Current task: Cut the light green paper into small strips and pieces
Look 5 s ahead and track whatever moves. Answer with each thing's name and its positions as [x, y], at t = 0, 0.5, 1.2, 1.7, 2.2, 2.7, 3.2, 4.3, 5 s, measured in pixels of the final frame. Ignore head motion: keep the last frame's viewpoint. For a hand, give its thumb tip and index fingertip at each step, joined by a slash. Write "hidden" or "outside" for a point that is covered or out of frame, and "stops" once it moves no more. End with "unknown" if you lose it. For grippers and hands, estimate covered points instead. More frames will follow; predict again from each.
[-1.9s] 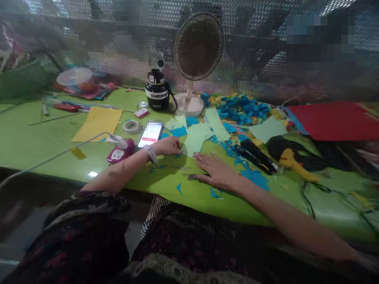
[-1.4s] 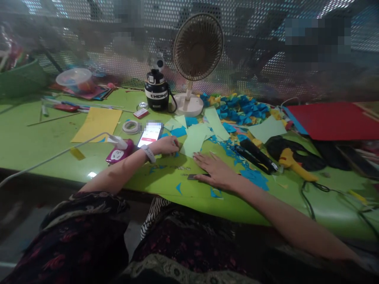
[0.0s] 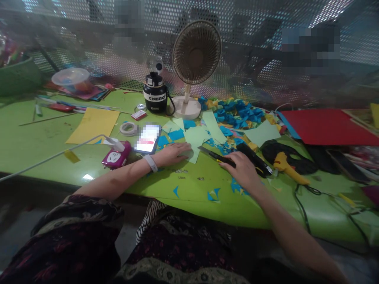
black and yellow utility knife: [220, 158] [220, 161] [218, 165] [217, 167] [216, 171] [212, 169] [208, 168] [202, 175] [202, 175]
right hand: [219, 161]/[220, 159] [220, 163]/[220, 162] [215, 167]/[215, 165] [214, 169]/[212, 167] [212, 172]/[211, 169] [211, 172]/[209, 169] [206, 171]/[205, 168] [193, 158]/[193, 150] [203, 133]/[207, 128]

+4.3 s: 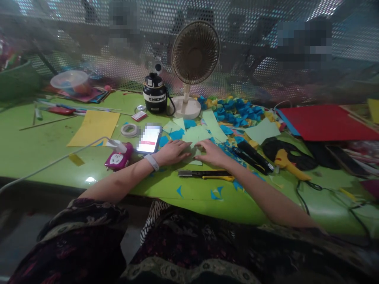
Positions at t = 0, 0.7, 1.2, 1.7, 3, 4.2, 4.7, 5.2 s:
small light green paper piece: [195, 154] [191, 152] [187, 154] [189, 149] [195, 155] stops
left hand: [190, 154]/[191, 144] [190, 153]/[189, 144] [186, 139]/[187, 138] unknown
right hand: [194, 157]/[195, 150] [204, 133]/[207, 128] [194, 161]/[189, 156] [200, 155]/[193, 151] [199, 147]/[199, 149] [206, 141]/[205, 143] [199, 147]/[201, 150] [200, 145]/[203, 150]

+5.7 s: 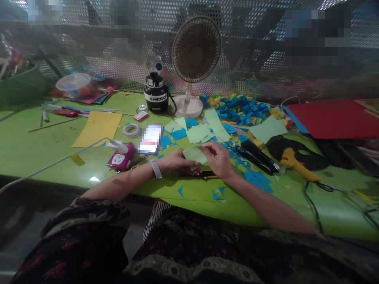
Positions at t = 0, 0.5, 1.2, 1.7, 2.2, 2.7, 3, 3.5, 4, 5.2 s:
black and yellow utility knife: [207, 174] [207, 174] [207, 174] [207, 174] [207, 174] [207, 174] [207, 174] [207, 174] [226, 172] [223, 160]
small light green paper piece: [196, 155] [197, 154] [193, 152] [198, 145] [195, 147] [195, 145] [195, 151] [194, 146] [194, 145] hidden
left hand: [201, 166]/[200, 166] [198, 168]/[196, 169] [194, 164]/[193, 164] [191, 157]/[188, 158] [194, 158]/[195, 155] [193, 156]/[194, 152] [193, 146]/[188, 150] [190, 144]/[182, 148] [189, 142]/[181, 147] unknown
right hand: [200, 146]/[201, 151] [200, 145]/[204, 150] [198, 163]/[205, 163] [202, 155]/[211, 157] [198, 160]/[202, 161] [206, 150]/[207, 151] [198, 154]/[205, 157] [210, 165]/[214, 162] [229, 179]/[226, 173] [222, 165]/[215, 156]

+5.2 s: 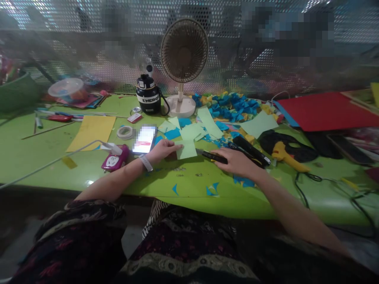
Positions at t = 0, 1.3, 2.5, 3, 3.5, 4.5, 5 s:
black and yellow utility knife: [217, 157] [213, 159] [206, 165] [199, 173] stops
small light green paper piece: hidden [191, 154] [188, 156] [187, 155] [188, 151] [190, 132] [189, 133]
right hand: [216, 162]/[209, 153] [212, 161]/[205, 156] [203, 166]/[198, 162] [198, 175]/[194, 170] [191, 156]/[190, 151] [193, 137]/[189, 123] [202, 129]/[201, 125]

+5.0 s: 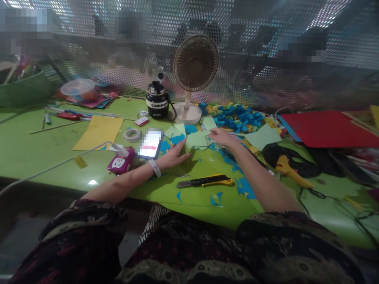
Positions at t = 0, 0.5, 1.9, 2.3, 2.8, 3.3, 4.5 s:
light green paper sheet: [263, 136] [263, 136] [263, 136] [263, 136] [263, 136] [274, 132] [204, 146]
left hand: [190, 155]/[188, 137] [193, 159]/[191, 141] [193, 162]/[193, 143] [194, 163]/[194, 145] [194, 163]/[195, 145] [194, 163]/[194, 145] [202, 160]/[203, 156]
right hand: [207, 136]/[206, 132] [203, 140]/[202, 138] [213, 128]/[216, 131] [208, 123]/[205, 123] [230, 133]/[234, 129] [255, 135]/[254, 136] [202, 154]/[199, 154]

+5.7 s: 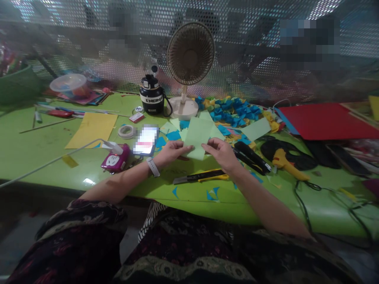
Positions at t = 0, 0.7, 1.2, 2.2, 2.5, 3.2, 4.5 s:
black and yellow utility knife: [201, 177] [201, 177] [201, 177] [201, 177] [201, 177] [201, 177] [220, 166]
left hand: [193, 147]/[193, 149] [196, 153]/[195, 151] [195, 158]/[196, 154] [194, 157]/[192, 146] [193, 158]/[191, 149] [193, 154]/[188, 136] [187, 142]/[185, 145]
right hand: [199, 146]/[206, 148] [199, 144]/[206, 148] [200, 143]/[206, 148] [193, 159]/[197, 158] [195, 160]/[199, 160] [195, 159]/[200, 158] [223, 173]/[219, 168]

